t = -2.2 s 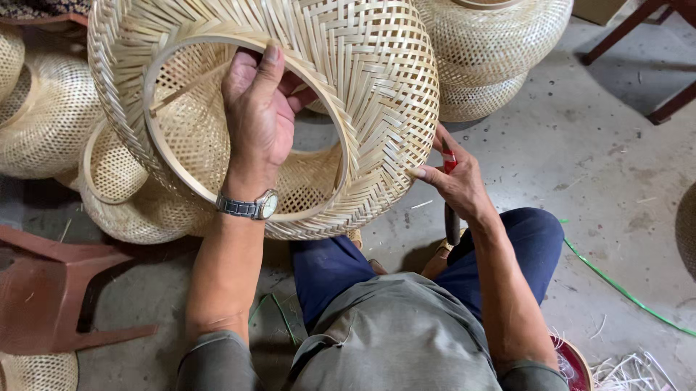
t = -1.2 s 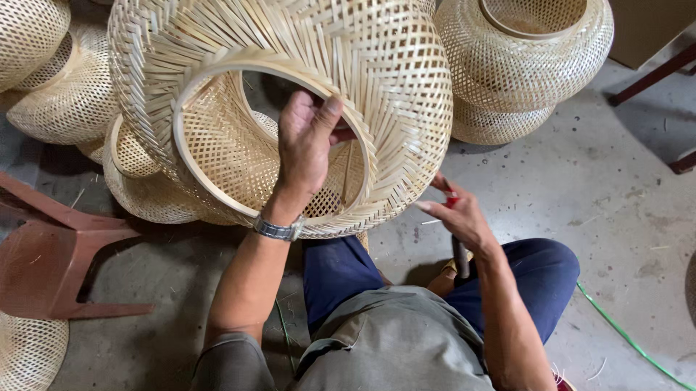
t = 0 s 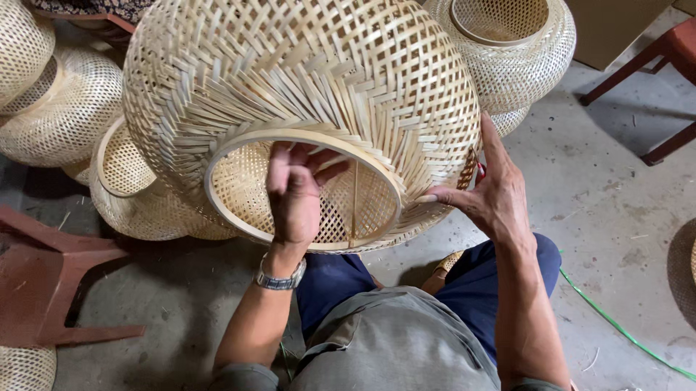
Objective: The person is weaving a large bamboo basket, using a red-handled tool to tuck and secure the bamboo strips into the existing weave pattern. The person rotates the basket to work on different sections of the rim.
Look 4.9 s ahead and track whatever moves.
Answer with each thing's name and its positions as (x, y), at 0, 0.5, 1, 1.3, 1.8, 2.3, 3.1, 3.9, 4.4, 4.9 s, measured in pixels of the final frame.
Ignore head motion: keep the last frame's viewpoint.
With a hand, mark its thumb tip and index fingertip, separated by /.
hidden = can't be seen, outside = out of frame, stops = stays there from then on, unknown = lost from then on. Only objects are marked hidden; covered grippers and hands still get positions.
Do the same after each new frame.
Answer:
large woven bamboo basket: (302, 114) (314, 110) (259, 106) (276, 109) (305, 115) (323, 126) (344, 137) (349, 135) (350, 134) (385, 133)
red-banded knife with wooden handle: (480, 179) (465, 211) (456, 200) (439, 195) (479, 195) (486, 163) (511, 138) (502, 151) (556, 141) (527, 210)
left hand: (294, 172)/(305, 132) (318, 90)/(314, 72) (284, 113)/(283, 94) (301, 135)/(276, 100) (338, 142)/(297, 94) (355, 162)/(326, 113) (357, 171)/(337, 113) (364, 171)/(344, 115) (364, 180)/(350, 133) (336, 72)/(356, 64)
right hand: (428, 198)/(489, 113) (415, 208)/(462, 153) (414, 191)/(455, 148) (397, 190)/(433, 139) (435, 178)/(443, 151) (425, 178)/(400, 152) (438, 178)/(413, 165) (422, 211)/(425, 182) (493, 155)/(548, 79) (484, 194)/(514, 126)

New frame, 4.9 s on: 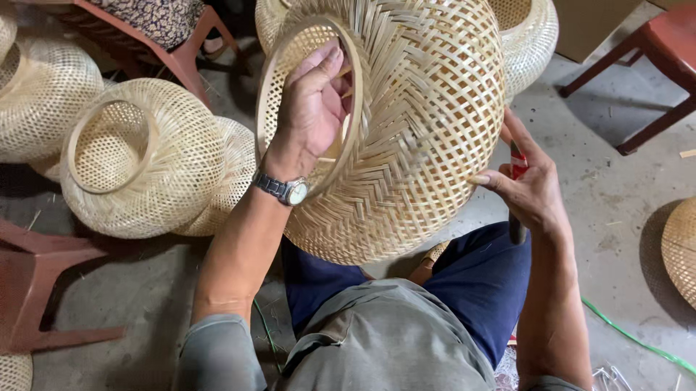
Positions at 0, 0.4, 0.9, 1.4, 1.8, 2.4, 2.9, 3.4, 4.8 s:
large woven bamboo basket: (378, 114) (330, 89) (290, 121) (275, 102) (250, 104) (235, 112) (232, 111) (234, 114) (249, 104)
red-banded knife with wooden handle: (518, 193) (467, 195) (441, 207) (440, 249) (431, 271) stops
left hand: (330, 48)/(350, 41) (344, 83)/(331, 37) (240, 105)/(257, 77) (270, 56)/(265, 37) (239, 58)/(216, 28) (193, 59)/(178, 37) (185, 57)/(178, 48) (208, 58)/(187, 41) (256, 64)/(233, 36)
right hand: (475, 176)/(506, 110) (457, 175)/(459, 115) (415, 211)/(442, 130) (433, 206)/(424, 203) (430, 233)/(420, 237) (423, 238)/(420, 241) stops

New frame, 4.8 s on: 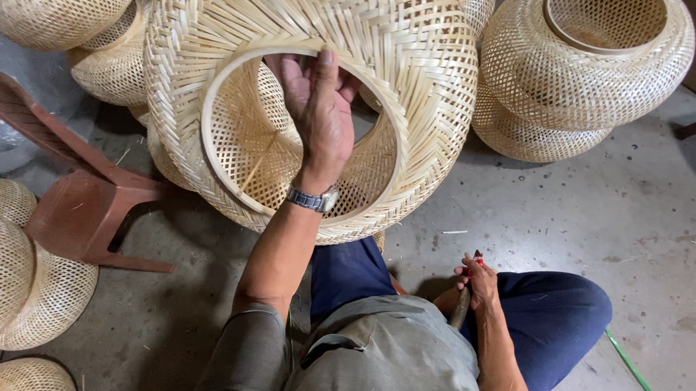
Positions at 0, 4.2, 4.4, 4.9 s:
large woven bamboo basket: (312, 98) hidden (289, 116) (292, 114)
red-banded knife with wooden handle: (468, 291) (482, 254) (467, 265) (463, 247)
right hand: (468, 258)/(464, 261) (473, 196)/(488, 179) (456, 214)/(454, 208) (455, 201)/(448, 195)

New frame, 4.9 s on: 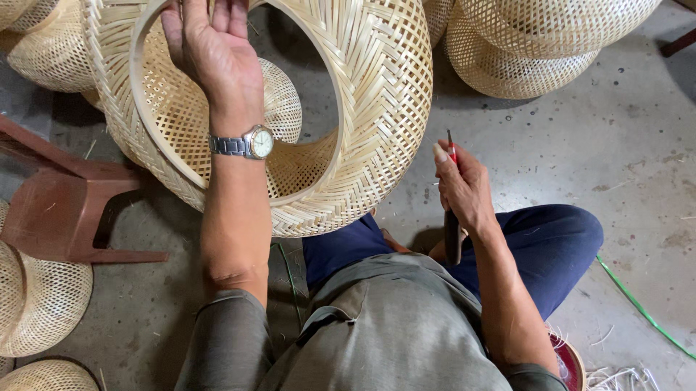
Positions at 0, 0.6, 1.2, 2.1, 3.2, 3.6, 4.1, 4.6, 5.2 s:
large woven bamboo basket: (258, 76) (263, 76) (263, 76) (263, 78) (272, 80) (268, 83) (280, 85) (288, 90) (284, 104)
red-banded knife with wooden handle: (452, 199) (453, 175) (478, 170) (467, 169) (447, 189) (484, 172) (447, 182) (468, 189) (448, 212)
left hand: outside outside outside outside outside outside (252, 35)/(258, 19) (353, 101)/(338, 49) (353, 147)/(349, 109)
right hand: (441, 152)/(434, 147) (421, 151)/(447, 100) (416, 150)/(443, 79) (419, 148)/(452, 86) (447, 132)/(453, 103) (475, 135)/(495, 116) (405, 163)/(439, 101) (452, 148)/(463, 124) (418, 181)/(437, 150)

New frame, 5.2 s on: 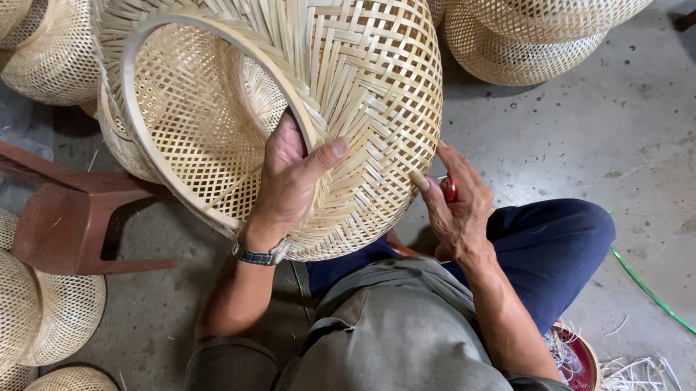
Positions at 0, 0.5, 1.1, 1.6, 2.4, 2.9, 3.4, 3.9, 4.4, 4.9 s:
red-banded knife with wooden handle: (449, 204) (429, 211) (436, 209) (457, 225) (474, 224) (475, 217) (478, 214) (488, 218) (486, 219) (458, 203)
left hand: (342, 145)/(337, 103) (347, 149)/(354, 139) (350, 165)/(348, 174) (358, 156)/(365, 159) (371, 168)/(379, 176) (369, 167)/(376, 176) (366, 157)/(355, 181) (372, 165)/(363, 188) (368, 162)/(366, 174) (369, 158)/(374, 151)
right hand: (417, 173)/(435, 140) (410, 186)/(415, 161) (404, 197)/(412, 165) (425, 210)/(420, 192) (415, 194)/(436, 192) (417, 191)/(437, 189) (428, 189)/(434, 175) (425, 186)/(434, 183) (430, 184)/(433, 177) (418, 183)/(427, 159)

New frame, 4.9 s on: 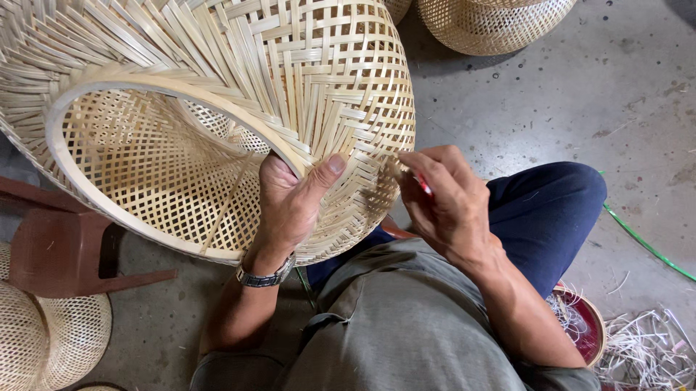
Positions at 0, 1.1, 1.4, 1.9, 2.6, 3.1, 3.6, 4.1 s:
large woven bamboo basket: (204, 111) (208, 111) (210, 110) (205, 110) (206, 113) (211, 113) (223, 114) (235, 122)
red-banded knife with wooden handle: (437, 198) (412, 202) (409, 194) (437, 197) (416, 185) (425, 195) (454, 189) (447, 205)
left hand: (338, 161)/(344, 152) (343, 172)/(351, 162) (343, 174)/(349, 174) (337, 169)/(346, 159) (347, 177)/(357, 163) (350, 181)/(362, 171) (331, 173)/(338, 156) (325, 161)/(324, 155)
right hand: (394, 180)/(401, 154) (378, 190)/(385, 158) (380, 184)/(386, 159) (403, 174)/(403, 152) (387, 178)/(381, 151) (388, 182)/(388, 148) (427, 165)/(432, 147) (413, 180)/(425, 155)

